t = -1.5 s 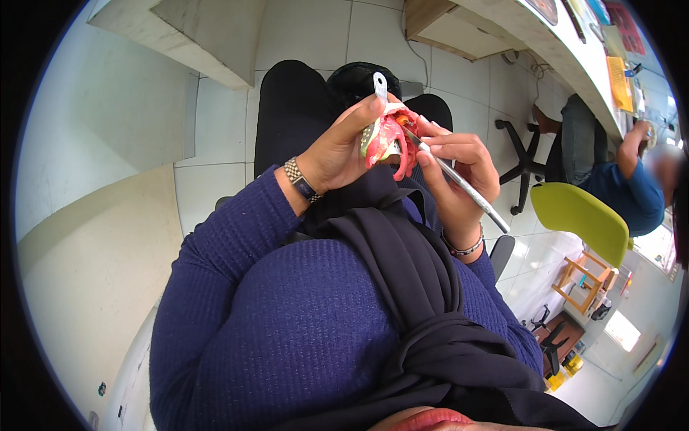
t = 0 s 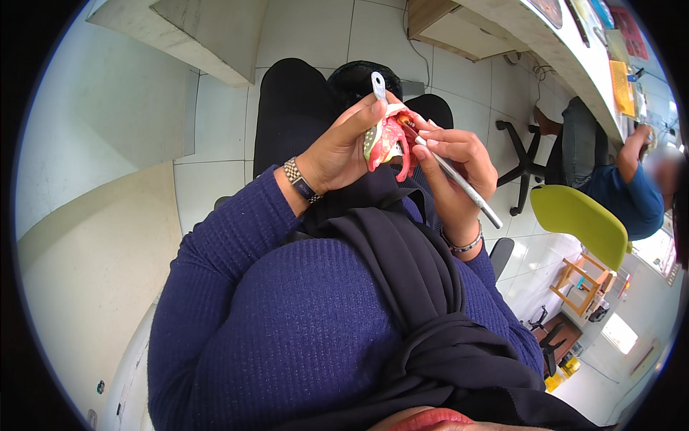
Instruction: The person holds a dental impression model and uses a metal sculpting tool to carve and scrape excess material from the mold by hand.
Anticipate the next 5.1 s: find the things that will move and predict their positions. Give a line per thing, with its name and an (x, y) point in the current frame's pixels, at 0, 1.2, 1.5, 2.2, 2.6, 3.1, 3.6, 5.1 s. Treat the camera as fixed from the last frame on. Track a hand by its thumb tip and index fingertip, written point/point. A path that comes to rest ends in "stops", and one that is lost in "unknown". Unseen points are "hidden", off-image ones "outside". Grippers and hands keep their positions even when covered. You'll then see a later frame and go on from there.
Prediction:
left hand: (379, 97)/(407, 110) (366, 93)/(403, 108) (367, 93)/(402, 105) (373, 92)/(404, 108) (366, 87)/(401, 104) (369, 93)/(397, 106) unknown

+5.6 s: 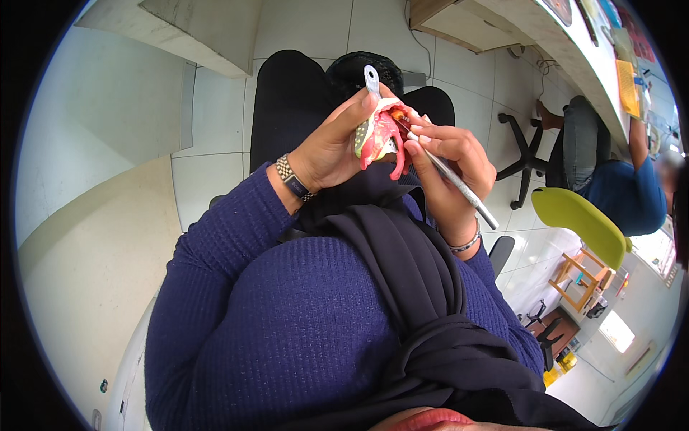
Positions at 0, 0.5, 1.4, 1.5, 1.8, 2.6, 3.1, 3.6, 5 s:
pink dental impression in metal tray: (382, 130) (387, 136) (383, 125) (383, 125) (385, 126) (387, 133) (387, 134) (387, 137) (597, 340)
metal sculpting knife: (450, 175) (466, 162) (496, 152) (498, 155) (489, 159) (456, 177) (455, 176) (462, 178) hidden
left hand: (361, 86)/(402, 104) (369, 89)/(410, 110) (363, 81)/(406, 99) (364, 81)/(406, 99) (368, 83)/(406, 99) (390, 104)/(402, 100) (391, 104)/(403, 101) (381, 97)/(406, 106) (626, 369)/(652, 226)
right hand: (407, 144)/(424, 144) (430, 151)/(445, 145) (523, 133)/(476, 116) (525, 135)/(479, 117) (502, 140)/(473, 129) (415, 148)/(427, 141) (412, 149)/(424, 144) (416, 151)/(429, 147) (409, 102)/(397, 108)

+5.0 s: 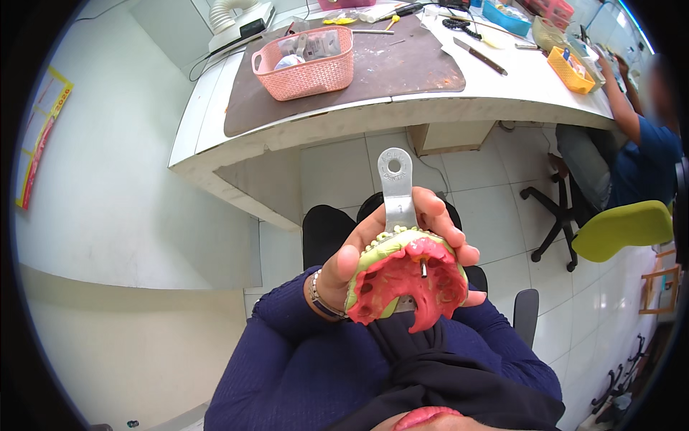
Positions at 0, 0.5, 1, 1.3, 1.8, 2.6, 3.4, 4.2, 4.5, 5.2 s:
pink dental impression in metal tray: (407, 275) (402, 256) (388, 262) (407, 251) (404, 252) (357, 246) (353, 241) (361, 300) (361, 309) (366, 280)
left hand: (309, 239)/(441, 185) (318, 206)/(417, 187) (305, 229)/(396, 210) (426, 299)/(406, 223) (426, 284)/(401, 229) (282, 209)/(356, 198) (295, 194)/(361, 198) (284, 289)/(385, 257) (292, 323)/(394, 281) (307, 246)/(401, 236)

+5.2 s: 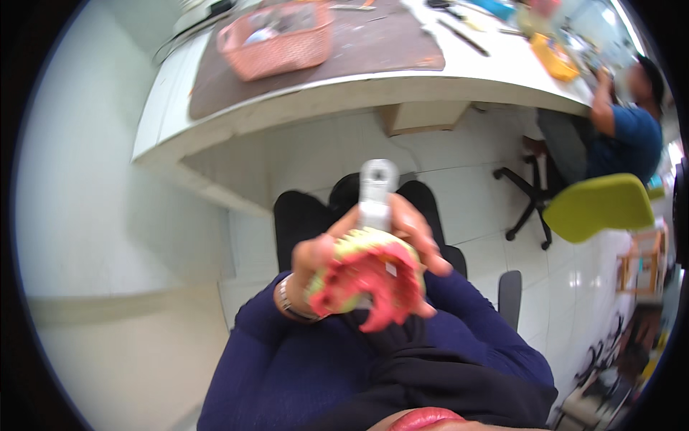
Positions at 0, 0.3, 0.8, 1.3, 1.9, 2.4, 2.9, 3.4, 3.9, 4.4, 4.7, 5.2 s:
pink dental impression in metal tray: (368, 272) (349, 217) (356, 214) (358, 230) (357, 237) (348, 232) (343, 238) (352, 235) (351, 238) (348, 236) (344, 239) (352, 243)
metal sculpting knife: hidden (387, 219) (415, 214) (443, 204) (414, 225) (406, 226) (417, 211) (389, 231) (378, 241) (430, 208) (439, 206) (407, 234)
left hand: (297, 237)/(401, 219) (310, 178)/(370, 181) (324, 182)/(371, 186) (324, 207)/(373, 206) (322, 203)/(376, 218) (319, 200)/(360, 210) (314, 202)/(361, 219) (330, 203)/(375, 217) (336, 203)/(370, 213) (322, 200)/(362, 210) (316, 201)/(359, 220) (329, 205)/(373, 224)
right hand: (377, 210)/(372, 216) (374, 206)/(369, 215) (399, 191)/(384, 193) (445, 188)/(428, 183) (396, 224)/(404, 213) (387, 228)/(396, 213) (409, 215)/(410, 201) (380, 246)/(371, 224) (348, 253)/(358, 233) (459, 201)/(409, 189) (470, 187)/(417, 178) (388, 238)/(392, 224)

